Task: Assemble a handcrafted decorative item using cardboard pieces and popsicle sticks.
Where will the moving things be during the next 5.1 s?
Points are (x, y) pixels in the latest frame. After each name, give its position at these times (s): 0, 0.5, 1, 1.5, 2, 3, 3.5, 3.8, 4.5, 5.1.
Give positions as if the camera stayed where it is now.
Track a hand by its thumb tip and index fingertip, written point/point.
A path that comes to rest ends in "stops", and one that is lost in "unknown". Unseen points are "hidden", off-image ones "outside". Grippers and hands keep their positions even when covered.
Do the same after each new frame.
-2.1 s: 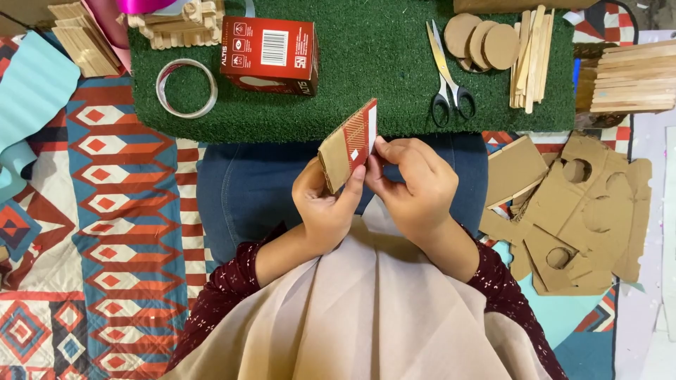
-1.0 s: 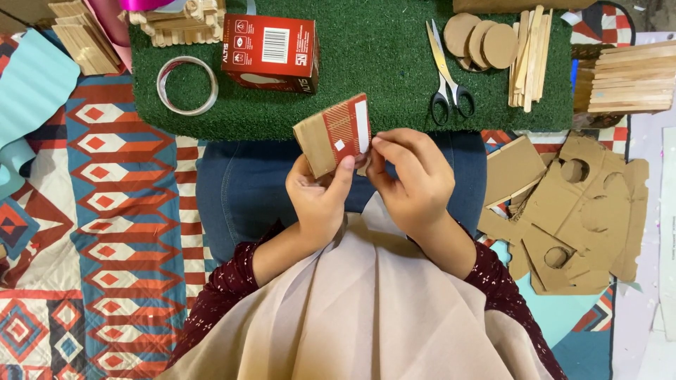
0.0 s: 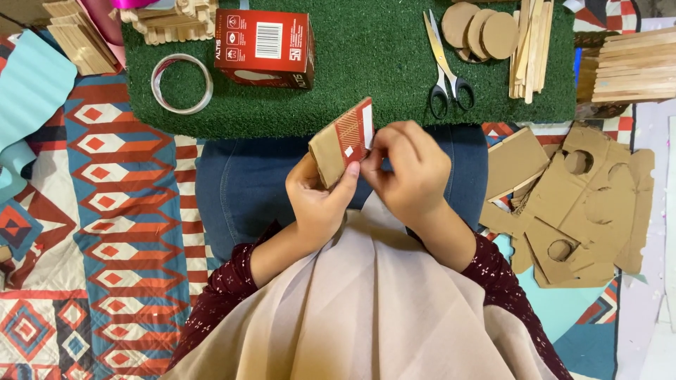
white tape backing strip: (368, 126) (371, 127) outside (586, 13) (524, 2) (536, 5) (521, 15) (513, 21) (495, 33) (498, 40)
tiny white tape backing square: (349, 151) (345, 147) (343, 150) (337, 147) (340, 149) (336, 148) (343, 150) (334, 149) (332, 151) (327, 152)
stack of cardboard circles: (481, 33) (481, 33) (481, 33) (481, 33) (481, 33) (481, 33) (481, 33) (480, 18) (471, 17) (471, 15)
left hand: (361, 163)/(347, 162) (358, 160)/(342, 150) (339, 164)/(339, 151) (336, 161)/(334, 145) (337, 163)/(338, 147) (334, 162)/(333, 146) (339, 164)/(338, 148) (331, 163)/(331, 150) (330, 165)/(330, 151) (325, 166)/(322, 150)
right hand: (378, 140)/(376, 145) (382, 138)/(379, 147) (616, 20)/outside (578, 19)/(582, 21) (535, 4)/(521, 3) outside/(533, 1) (523, 71)/(508, 61) (532, 37)/(509, 37) (503, 25)/(505, 11) (470, 37)/(487, 22)

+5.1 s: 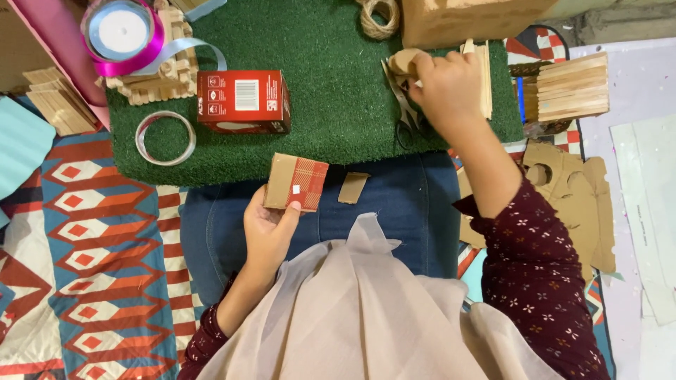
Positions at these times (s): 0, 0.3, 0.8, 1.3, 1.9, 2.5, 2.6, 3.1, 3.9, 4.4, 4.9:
square cardboard piece with red print: (297, 183) (295, 181) (299, 179) (301, 179) (298, 179) (300, 181) (298, 182) (334, 179) (341, 166) (347, 163) (352, 180)
tiny white tape backing square: (296, 189) (295, 188) (298, 186) (300, 186) (297, 185) (299, 187) (298, 189) (331, 186) (344, 175) hidden hidden
stack of cardboard circles: (407, 64) (422, 64) stops
left hand: (295, 202)/(292, 187) (296, 200)/(293, 186) (298, 198)/(296, 187) (301, 199)/(297, 186) (298, 198)/(292, 179) (299, 200)/(295, 183) (298, 201)/(294, 184) (329, 199)/(327, 184) (336, 182)/(328, 179) (350, 183)/(335, 193) (361, 203)/(344, 214)
right hand: (412, 80)/(423, 68) (432, 82)/(457, 66) (437, 92)/(438, 66) (442, 122)/(449, 101) (450, 106)/(460, 84) (455, 96)/(488, 53) (468, 90)/(483, 62) (474, 85)/(481, 63) (358, 178)/(371, 145) (357, 166)/(355, 174) (357, 183)/(356, 181)

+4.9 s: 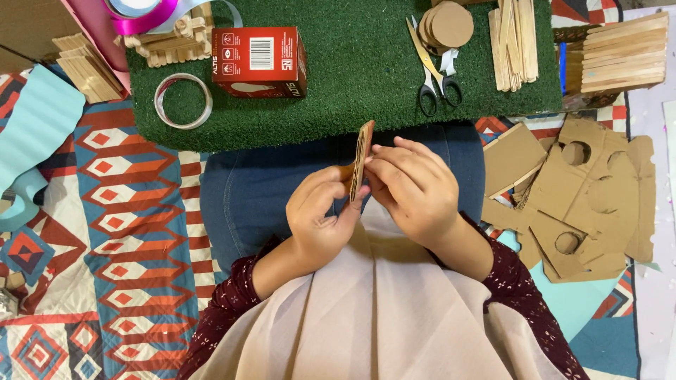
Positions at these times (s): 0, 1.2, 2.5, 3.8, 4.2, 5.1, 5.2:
left hand: (369, 185)/(351, 196) (362, 183)/(348, 188) (365, 179)/(352, 191) (353, 176)/(346, 188) (349, 174)/(342, 188) (365, 189)/(356, 198) (357, 184)/(352, 197)

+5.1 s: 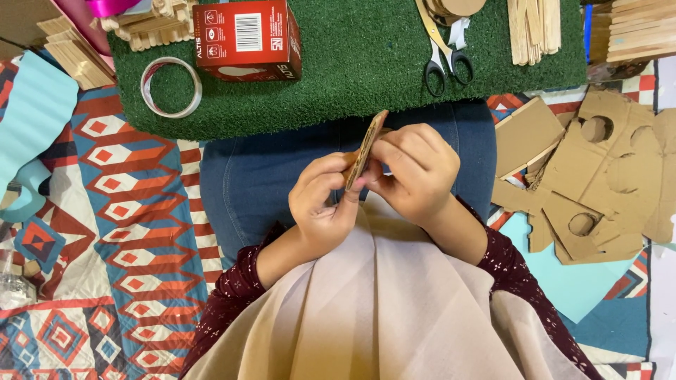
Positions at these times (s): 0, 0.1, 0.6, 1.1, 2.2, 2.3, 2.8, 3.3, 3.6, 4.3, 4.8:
square cardboard piece with red print: (367, 149) (363, 144) (356, 134) (425, 64) (380, 104) (378, 112) (375, 98) (334, 100) stops
red light bulb box: (247, 40) (247, 40) (247, 40) (247, 40) (247, 40) (247, 40) (239, 57) (295, 99) stops
tiny white tape backing square: (367, 151) (369, 152) (376, 139) hidden (476, 31) stops
left hand: (364, 174)/(354, 184) (355, 169)/(350, 183) (341, 155)/(339, 168) (372, 145)/(364, 128) (384, 146)/(324, 72) (382, 149)/(333, 77) (294, 96)/outside (345, 138)/(316, 59) (344, 136)/(316, 57) (351, 144)/(322, 59) (343, 144)/(316, 56)
right hand: (375, 146)/(370, 155) (376, 144)/(373, 151) (378, 143)/(381, 140) (438, 55)/(441, 66) (377, 155)/(384, 66) (371, 156)/(375, 61) (366, 140)/(378, 53) (326, 134)/(339, 64) (322, 137)/(333, 67) (324, 142)/(334, 74) (325, 141)/(327, 91)

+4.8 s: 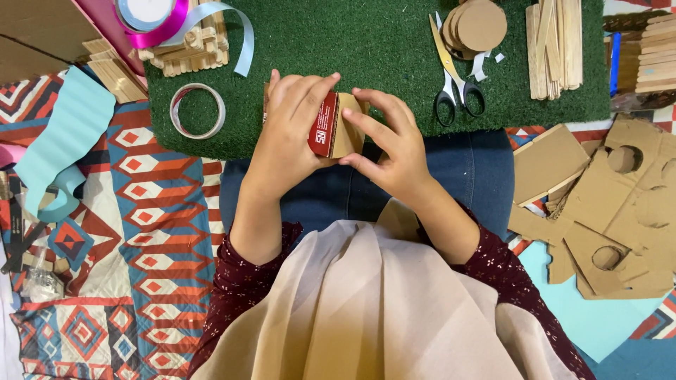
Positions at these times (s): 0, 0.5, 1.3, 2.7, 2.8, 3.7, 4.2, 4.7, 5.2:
square cardboard piece with red print: (350, 125) (352, 126) (354, 130) (289, 137) (292, 135) (346, 155) (342, 152) (353, 149) (413, 119)
red light bulb box: (315, 123) (317, 123) (320, 127) (332, 143) (331, 141) (299, 172) (299, 169) (316, 170) (330, 178)
left hand: (359, 163)/(337, 78) (360, 159)/(340, 82) (357, 164)/(343, 84) (296, 192)/(260, 78) (296, 189)/(263, 79) (371, 215)/(323, 100) (367, 208)/(322, 99) (371, 202)/(329, 103) (355, 207)/(337, 123)
right hand: (341, 159)/(345, 112) (342, 156)/(351, 112) (340, 160)/(353, 108) (332, 184)/(346, 109) (333, 184)/(344, 111) (337, 207)/(330, 154) (338, 205)/(328, 149) (375, 186)/(350, 138) (452, 112)/(404, 86)

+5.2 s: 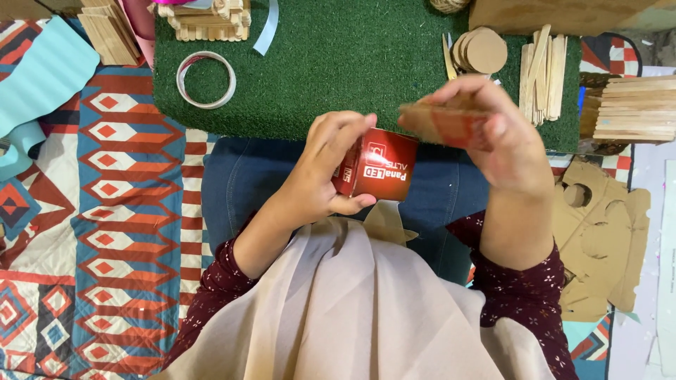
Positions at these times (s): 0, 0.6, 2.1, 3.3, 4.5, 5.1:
square cardboard piece with red print: (446, 127) (381, 155) (402, 132) (384, 148) (384, 148) (368, 150)
red light bulb box: (375, 165) (344, 156) (361, 144) (347, 154) (347, 152) hidden
left hand: (374, 202)/(370, 121) (374, 221)/(351, 119) (372, 184)/(359, 104) (375, 206)/(358, 107) (378, 195)/(374, 132) (339, 195)/(336, 119)
right hand: (491, 123)/(436, 98) (368, 197)/(376, 140) (400, 167)/(393, 116) (382, 192)/(380, 140) (380, 183)/(376, 142) (377, 194)/(398, 110)

